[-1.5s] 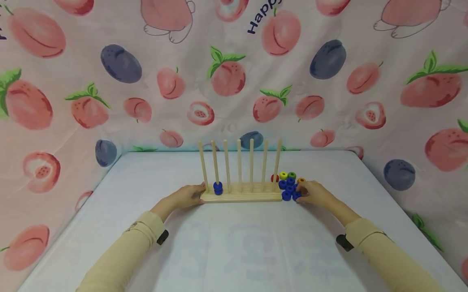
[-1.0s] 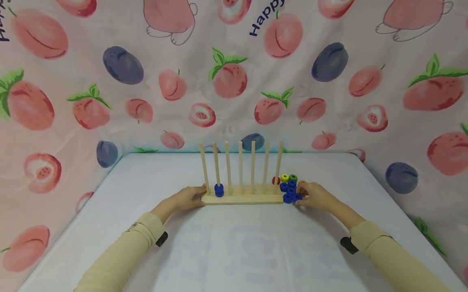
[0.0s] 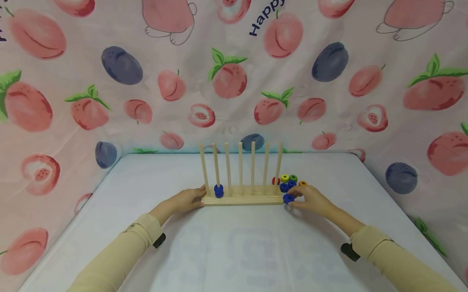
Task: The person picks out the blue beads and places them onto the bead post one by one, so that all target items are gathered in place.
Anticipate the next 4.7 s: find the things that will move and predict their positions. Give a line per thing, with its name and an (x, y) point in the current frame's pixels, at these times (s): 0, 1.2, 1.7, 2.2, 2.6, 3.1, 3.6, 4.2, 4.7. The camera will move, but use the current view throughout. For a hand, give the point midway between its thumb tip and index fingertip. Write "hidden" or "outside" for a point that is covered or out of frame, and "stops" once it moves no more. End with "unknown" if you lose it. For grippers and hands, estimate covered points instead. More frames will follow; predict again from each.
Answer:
blue wooden bead: (289, 198) (253, 189) (235, 172) (226, 159) (222, 148) (215, 141) (214, 139) (215, 142) (218, 184)
right hand: (290, 200) (254, 188) (236, 173) (227, 161) (222, 149) (216, 143) stops

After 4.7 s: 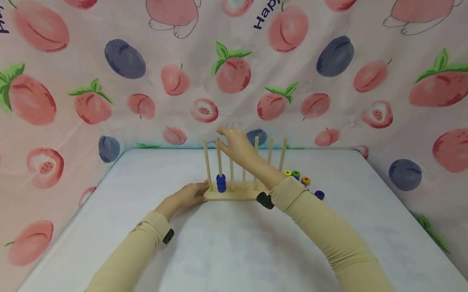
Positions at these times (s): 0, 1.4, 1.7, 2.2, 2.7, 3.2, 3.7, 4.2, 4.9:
right hand: (217, 137) (268, 174) (276, 180) (288, 186) (292, 190) (291, 192) (291, 194) stops

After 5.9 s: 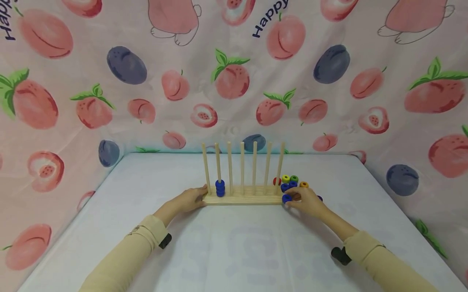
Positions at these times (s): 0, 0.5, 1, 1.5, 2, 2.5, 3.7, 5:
blue wooden bead: (287, 199) (285, 199) (279, 199) (269, 199) (258, 199) (249, 199) (223, 186) (218, 161)
right hand: (286, 199) (284, 200) (278, 200) (270, 199) (259, 200) (249, 199) (224, 187) (218, 161)

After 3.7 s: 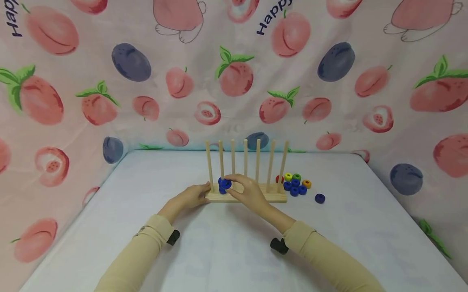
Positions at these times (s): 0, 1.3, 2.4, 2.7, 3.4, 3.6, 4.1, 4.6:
blue wooden bead: (226, 183) (221, 159) (222, 142) (221, 139) stops
right hand: (227, 184) (222, 159) (223, 143) (222, 140) stops

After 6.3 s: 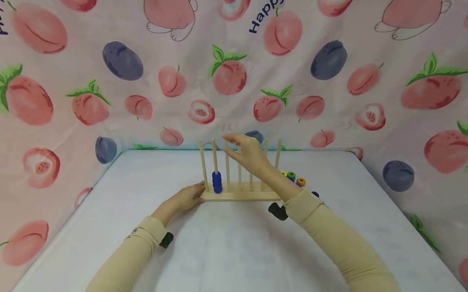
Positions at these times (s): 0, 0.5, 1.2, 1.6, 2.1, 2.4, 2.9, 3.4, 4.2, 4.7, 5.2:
right hand: (225, 143) (242, 150) (267, 159) (280, 168) (290, 170) (295, 173) (301, 176) (302, 178) (299, 184) stops

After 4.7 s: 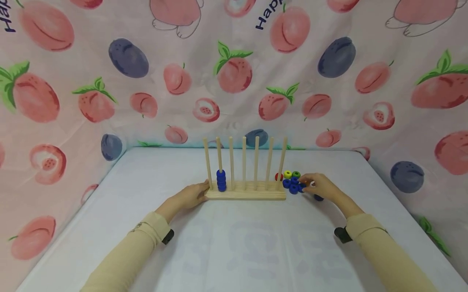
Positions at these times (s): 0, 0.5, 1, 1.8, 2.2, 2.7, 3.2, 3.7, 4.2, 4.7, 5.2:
blue wooden bead: (301, 188) (302, 187) (302, 188) (297, 184) (293, 188) (280, 189) (263, 189) (252, 186) (243, 179) (243, 172) (232, 162)
right hand: (301, 186) (303, 185) (303, 188) (297, 185) (294, 190) (281, 191) (264, 190) (252, 187) (244, 179) (244, 171) (233, 162)

